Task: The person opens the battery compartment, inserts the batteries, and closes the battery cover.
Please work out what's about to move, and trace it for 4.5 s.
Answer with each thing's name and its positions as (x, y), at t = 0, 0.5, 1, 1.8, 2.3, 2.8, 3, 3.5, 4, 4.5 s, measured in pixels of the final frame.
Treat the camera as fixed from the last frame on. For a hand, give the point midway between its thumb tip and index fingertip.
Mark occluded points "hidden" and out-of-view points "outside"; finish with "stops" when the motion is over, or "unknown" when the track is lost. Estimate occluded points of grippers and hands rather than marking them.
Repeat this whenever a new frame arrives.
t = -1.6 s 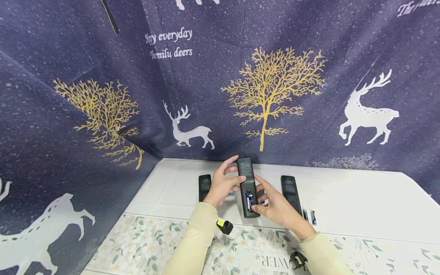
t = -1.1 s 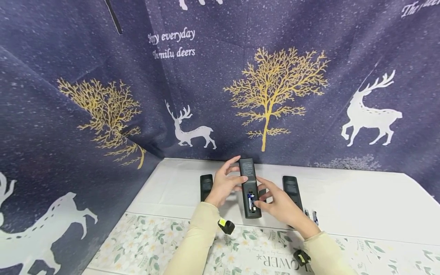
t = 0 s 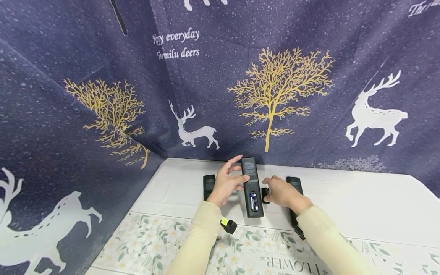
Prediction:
black battery cover: (265, 196) (265, 194) (266, 193) (265, 193) (264, 193) (267, 193) (267, 191) (266, 191) (258, 196) (254, 201)
right hand: (264, 193) (264, 196) (265, 194) (266, 190) (265, 191) (269, 191) (269, 189) (268, 187) (260, 193) (255, 198)

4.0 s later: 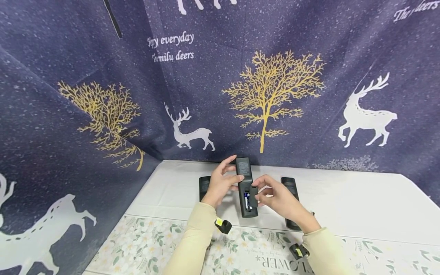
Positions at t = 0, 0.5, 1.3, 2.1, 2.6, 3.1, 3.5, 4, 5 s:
black battery cover: (253, 196) (249, 201) (248, 202) (248, 200) (249, 199) (250, 200) (249, 200) (249, 201) (249, 207)
right hand: (255, 193) (250, 199) (249, 199) (249, 198) (251, 188) (251, 182) (252, 182) (252, 182) (251, 190)

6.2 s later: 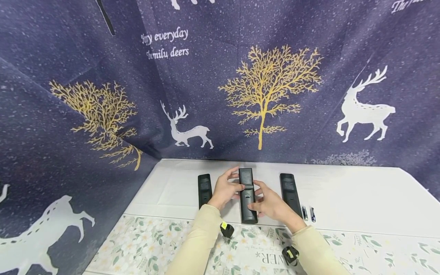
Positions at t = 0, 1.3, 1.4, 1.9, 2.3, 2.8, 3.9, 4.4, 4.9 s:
left hand: (242, 177) (243, 183) (243, 183) (243, 183) (243, 184) (243, 184) (241, 179) (249, 177) (263, 176)
right hand: (250, 194) (250, 196) (250, 196) (250, 198) (250, 198) (250, 198) (254, 194) (260, 190) (273, 184)

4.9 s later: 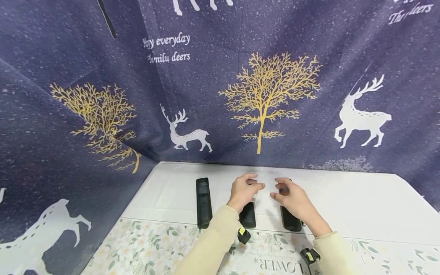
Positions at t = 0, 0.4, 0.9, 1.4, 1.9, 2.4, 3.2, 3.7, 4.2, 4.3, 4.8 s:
black rounded remote control: (289, 206) (289, 206) (290, 205) (290, 205) (290, 205) (288, 202) (285, 200) (285, 201) (278, 195) stops
black battery cover: hidden (291, 216) (291, 216) (292, 216) (291, 216) (289, 214) (285, 214) (287, 215) (280, 209) stops
left hand: (262, 180) (271, 180) (280, 186) (285, 187) (284, 188) (282, 188) (278, 180) (276, 176) (269, 171) stops
right hand: (272, 188) (285, 188) (291, 190) (291, 191) (290, 191) (288, 189) (288, 187) (285, 187) (280, 196) (280, 199) (277, 206)

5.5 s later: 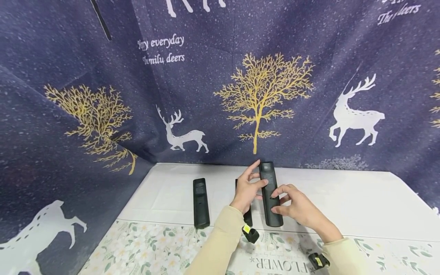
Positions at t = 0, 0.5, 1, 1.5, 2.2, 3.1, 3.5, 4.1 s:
black battery cover: (273, 208) (272, 207) (271, 207) (271, 206) (271, 205) (278, 196) (280, 192) (281, 188)
right hand: (272, 205) (273, 204) (273, 204) (272, 204) (270, 200) (279, 190) (282, 185) (283, 181)

